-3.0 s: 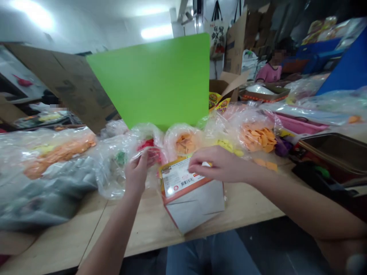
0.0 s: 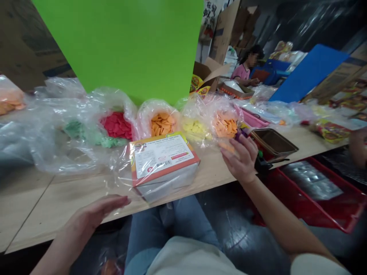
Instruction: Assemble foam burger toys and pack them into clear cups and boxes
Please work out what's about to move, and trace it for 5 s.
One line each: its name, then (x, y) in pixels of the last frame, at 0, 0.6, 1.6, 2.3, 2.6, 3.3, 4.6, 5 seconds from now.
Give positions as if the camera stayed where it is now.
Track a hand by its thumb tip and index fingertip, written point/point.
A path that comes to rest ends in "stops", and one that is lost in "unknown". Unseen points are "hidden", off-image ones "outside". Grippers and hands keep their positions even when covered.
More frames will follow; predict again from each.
clear plastic wrapping film: (158, 164) (162, 160) (163, 158) (159, 156) (165, 155) (159, 156) (157, 158) (172, 151)
left hand: (98, 208)/(122, 202) (127, 193)/(124, 188) (124, 194)/(120, 182) (125, 191)/(123, 182) (126, 194)/(127, 191) (125, 190)/(125, 184) (128, 165)/(126, 165) (163, 164)/(162, 151)
right hand: (224, 155)/(220, 152) (227, 148)/(209, 152) (215, 141)/(213, 144) (201, 141)/(197, 143) (217, 153)/(216, 144) (188, 138)/(188, 139) (162, 156)/(158, 152) (204, 145)/(207, 134)

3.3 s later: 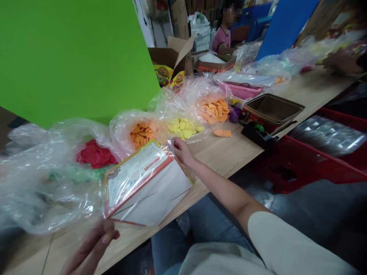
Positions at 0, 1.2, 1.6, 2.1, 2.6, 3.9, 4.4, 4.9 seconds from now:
closed yellow and white burger toy box: (146, 185) (148, 187) (149, 189) (152, 184) (153, 184) (150, 202) (151, 201) hidden
clear plastic wrapping film: (142, 180) (138, 186) (143, 180) (160, 171) (157, 172) (143, 205) (147, 207) hidden
left hand: (111, 238)/(113, 228) (110, 205)/(110, 203) (137, 201)/(134, 182) (159, 183)/(138, 181) (159, 186)/(140, 183) (129, 258)/(112, 229) (135, 249)/(131, 232) unknown
right hand: (169, 147)/(170, 148) (134, 190)/(132, 183) (180, 158)/(179, 143) (202, 156)/(202, 156) (196, 153)/(193, 155) (167, 168)/(162, 174) (182, 198)/(177, 170) (204, 179)/(199, 166)

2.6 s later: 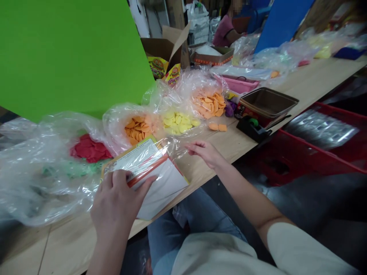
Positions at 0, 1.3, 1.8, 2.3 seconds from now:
closed yellow and white burger toy box: (146, 177) (144, 191) (148, 190) hidden
clear plastic wrapping film: (149, 164) (133, 197) (138, 199) hidden
left hand: (151, 178)/(131, 175) (119, 244)/(103, 219) (127, 237)/(124, 222) unknown
right hand: (188, 146)/(186, 148) (158, 160)/(154, 167) (172, 189)/(168, 163) (196, 171)/(191, 159)

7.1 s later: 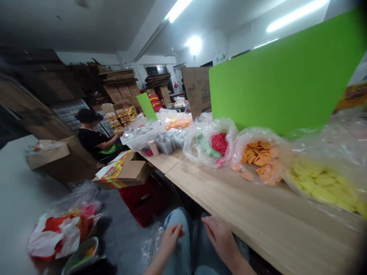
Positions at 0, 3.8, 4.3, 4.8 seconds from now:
folding burger toy box with brown interior: hidden (235, 205) (210, 205) (217, 208)
left hand: (184, 224)/(182, 233) (210, 177)/(213, 180) (197, 182)/(200, 186) unknown
right hand: (209, 225)/(202, 219) (307, 190)/(302, 188) (223, 185)/(227, 170) (234, 194)/(246, 179)

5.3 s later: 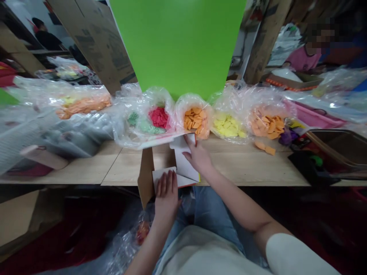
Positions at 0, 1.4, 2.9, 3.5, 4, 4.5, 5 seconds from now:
folding burger toy box with brown interior: (170, 167) (170, 164) (168, 146) (165, 142) (172, 154) (176, 155) (184, 149)
left hand: (181, 191)/(177, 174) (182, 198)/(172, 180) (165, 161)/(158, 153) (164, 146)/(146, 142) (156, 154)/(161, 154) (165, 162)/(162, 154) (206, 171)/(202, 168)
right hand: (184, 152)/(187, 135) (174, 153)/(165, 136) (179, 149)/(185, 132) (181, 141)/(188, 128) (193, 150)/(201, 137) (196, 152)/(203, 139) (206, 160)/(205, 158)

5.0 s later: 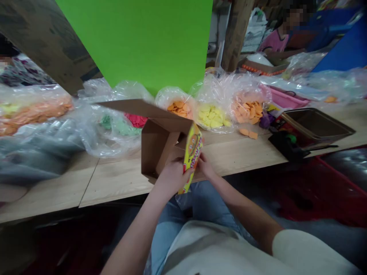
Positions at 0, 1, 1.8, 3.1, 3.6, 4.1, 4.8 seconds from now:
folding burger toy box with brown interior: (170, 149) (199, 149) (203, 149) hidden hidden (225, 136) (208, 154)
clear plastic compartment tray: hidden hidden hidden (366, 162) (365, 160) (337, 153) (211, 147)
left hand: (197, 170)/(193, 167) (195, 163)/(192, 161) (198, 161)/(196, 158) unknown

